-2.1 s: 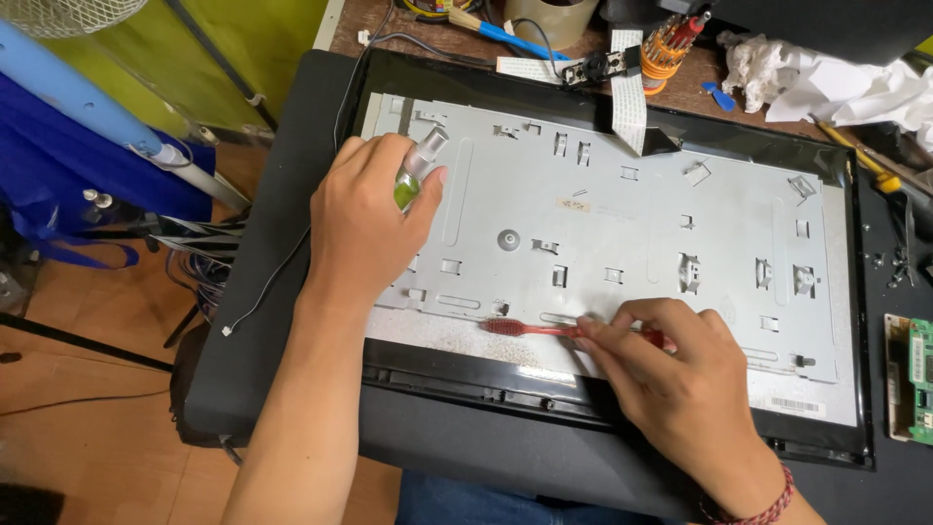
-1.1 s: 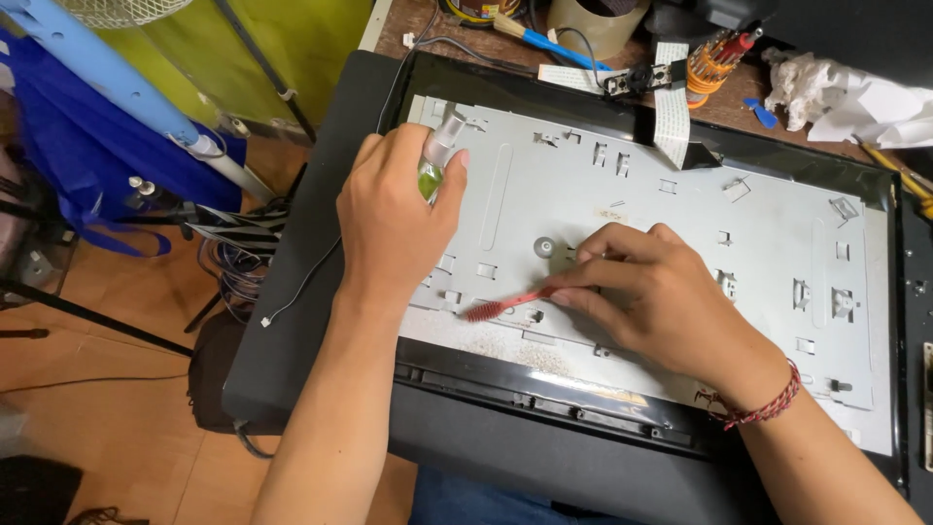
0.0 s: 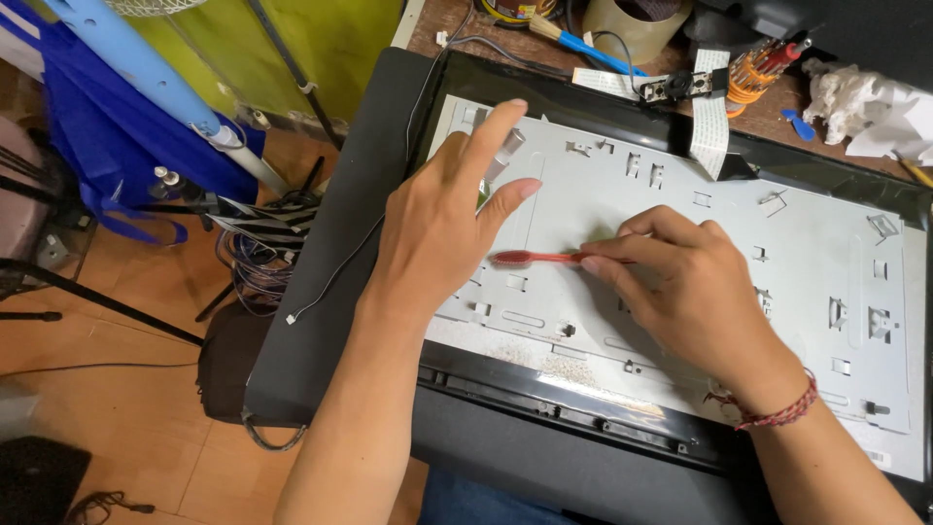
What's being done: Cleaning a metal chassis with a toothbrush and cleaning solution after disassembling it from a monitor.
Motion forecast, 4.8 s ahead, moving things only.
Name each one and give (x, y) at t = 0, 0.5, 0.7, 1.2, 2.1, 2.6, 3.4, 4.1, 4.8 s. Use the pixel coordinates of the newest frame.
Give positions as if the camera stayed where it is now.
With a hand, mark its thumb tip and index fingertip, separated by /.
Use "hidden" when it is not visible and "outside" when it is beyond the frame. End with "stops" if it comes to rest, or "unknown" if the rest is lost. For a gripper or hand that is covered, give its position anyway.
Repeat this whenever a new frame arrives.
red toothbrush: (577, 258) (666, 210) (610, 200) (584, 170) (526, 124) (517, 215) (511, 237) (553, 264) (529, 264)
small spray bottle with green liquid: (488, 178) hidden hidden hidden (408, 147) (394, 154) (393, 157) (398, 159) (402, 158)
left hand: (531, 185)/(515, 110) (488, 156)/(506, 108) (479, 149)/(499, 105) (447, 135)/(458, 88) (408, 124)/(407, 79) (404, 119)/(401, 100) (407, 124)/(403, 107) (412, 130)/(408, 105) (418, 131)/(410, 106)
right hand: (592, 266)/(585, 254) (695, 224)/(681, 207) (634, 216)/(617, 195) (612, 182)/(592, 176) (553, 131)/(535, 126) (541, 223)/(531, 221) (544, 244)/(531, 248) (598, 283)/(570, 254) (558, 276)/(541, 259)

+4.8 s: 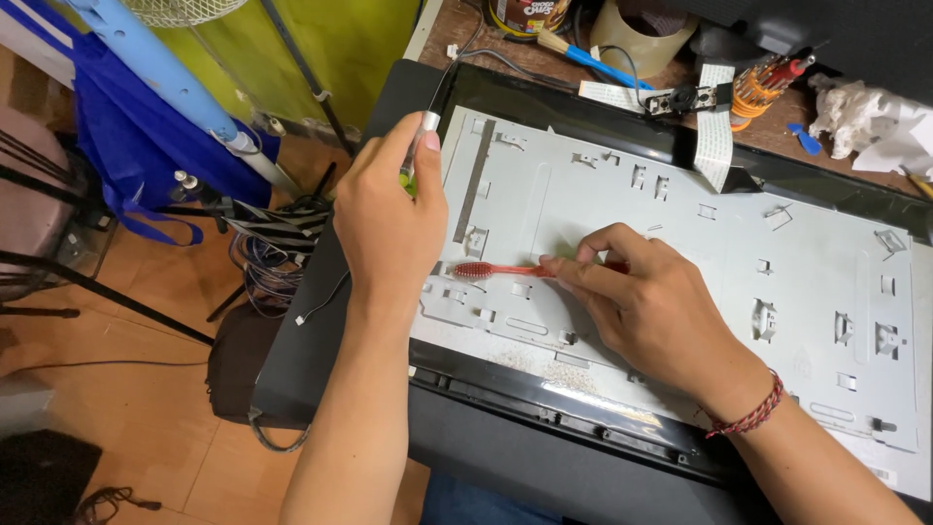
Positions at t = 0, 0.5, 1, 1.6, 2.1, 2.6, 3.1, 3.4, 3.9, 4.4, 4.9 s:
red toothbrush: (534, 271) (545, 277) (517, 276) (501, 274) (498, 284) (518, 303) (570, 302) (520, 342) (583, 335) (584, 350) (643, 340)
small spray bottle with green liquid: (413, 166) (413, 168) (427, 181) (428, 184) (427, 185) (428, 184) (428, 184) (428, 184) (430, 181) stops
left hand: (428, 141)/(421, 116) (428, 142)/(424, 119) (449, 150)/(455, 152) (450, 155)/(456, 163) (450, 154)/(456, 162) (452, 156)/(457, 166) (451, 156)/(456, 166) (453, 155)/(457, 165) (453, 153)/(457, 163) (457, 154)/(461, 163) (462, 152)/(467, 164)
right hand: (562, 283)/(546, 267) (577, 289)/(556, 271) (550, 285)/(528, 269) (522, 280)/(509, 268) (525, 288)/(509, 271) (539, 313)/(547, 310) (606, 312)/(583, 295) (564, 347)/(533, 330) (624, 348)/(600, 332) (618, 366)/(605, 343) (664, 352)/(660, 341)

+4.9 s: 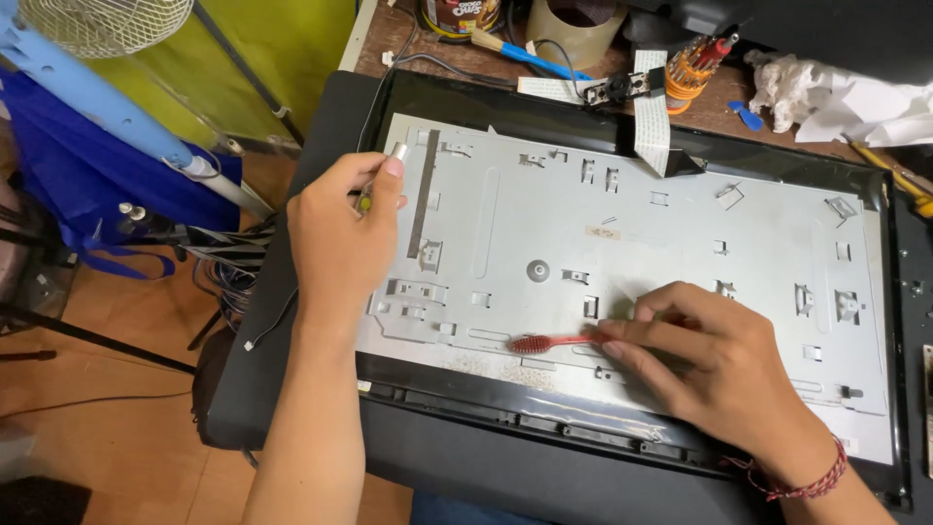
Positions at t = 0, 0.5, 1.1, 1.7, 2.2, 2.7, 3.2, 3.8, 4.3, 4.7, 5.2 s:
red toothbrush: (592, 338) (631, 321) (667, 347) (720, 367) (741, 375) (724, 372) (751, 363) (743, 355) (703, 355) (736, 330) (723, 351)
small spray bottle with green liquid: (369, 194) (376, 201) (379, 201) (381, 202) (383, 202) (383, 203) (382, 203) (386, 202) stops
left hand: (390, 165)/(401, 175) (401, 170)/(405, 173) (403, 172)/(406, 172) (407, 172)/(409, 176) stops
right hand: (613, 349)/(609, 338) (651, 338)/(643, 310) (686, 359)/(670, 346) (744, 379)/(721, 360) (760, 389)/(738, 373) (747, 385)/(728, 369) (772, 378)/(747, 355) (760, 371)/(740, 347) (713, 367)/(699, 346) (760, 348)/(751, 322) (740, 364)/(717, 336)

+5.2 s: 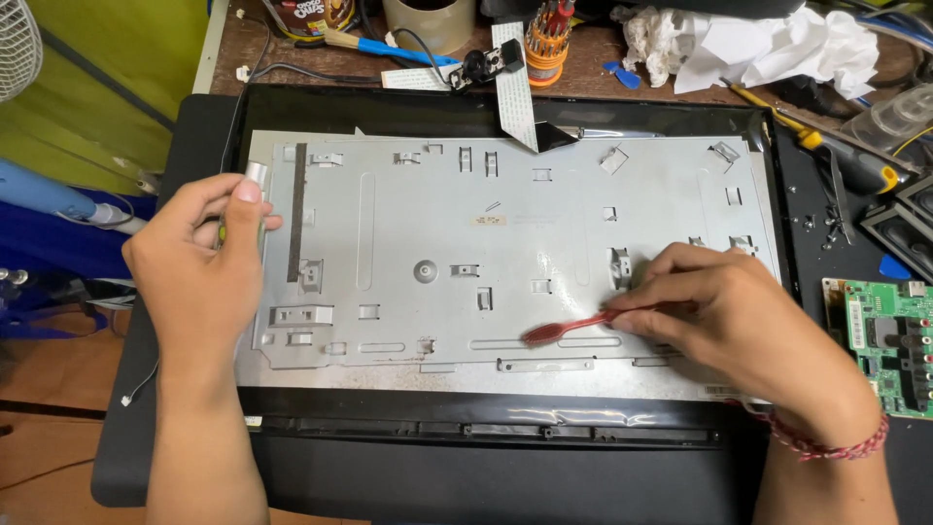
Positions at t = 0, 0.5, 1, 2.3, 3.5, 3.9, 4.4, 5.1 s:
red toothbrush: (605, 316) (682, 226) (690, 223) (680, 224) (736, 215) (739, 234) (730, 261) (720, 272)
small spray bottle with green liquid: (230, 223) (304, 216) hidden hidden hidden (486, 210) (481, 269) (484, 280)
left hand: (247, 188)/(255, 186) (294, 194)/(303, 139) (544, 229)/(565, 206) (488, 211)/(500, 186) (638, 200)/(651, 160) (525, 215)/(505, 170) (513, 301)/(500, 254) (490, 291)/(472, 277)
right hand: (620, 328)/(600, 302) (713, 240)/(705, 219) (716, 234)/(696, 220) (704, 236)/(686, 218) (757, 227)/(740, 213) (756, 242)/(748, 232) (741, 270)/(735, 258) (730, 281)/(728, 265)

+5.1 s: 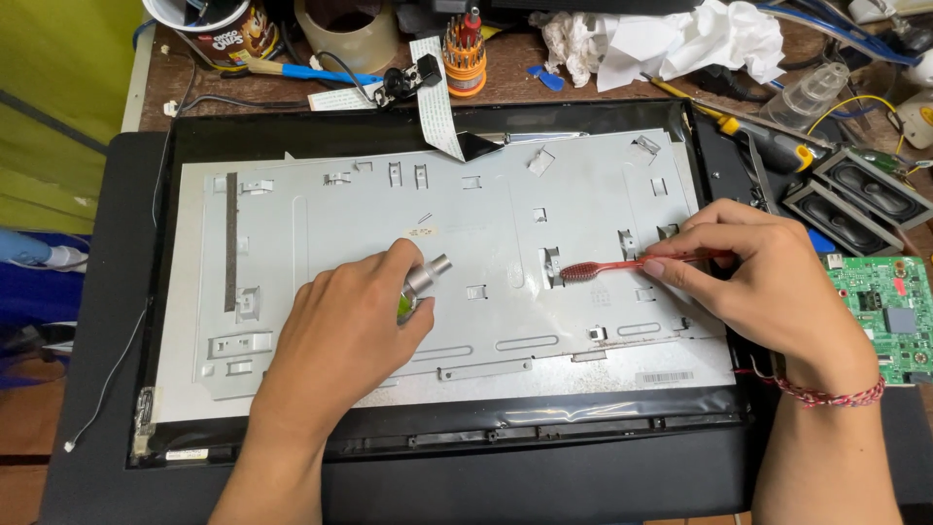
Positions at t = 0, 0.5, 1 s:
small spray bottle with green liquid: (411, 293) (395, 283) (364, 285)
grey metal chassis plate: (449, 261) (448, 262) (431, 271)
left hand: (418, 303)/(399, 291) (379, 301)/(387, 279) (358, 302)/(363, 279)

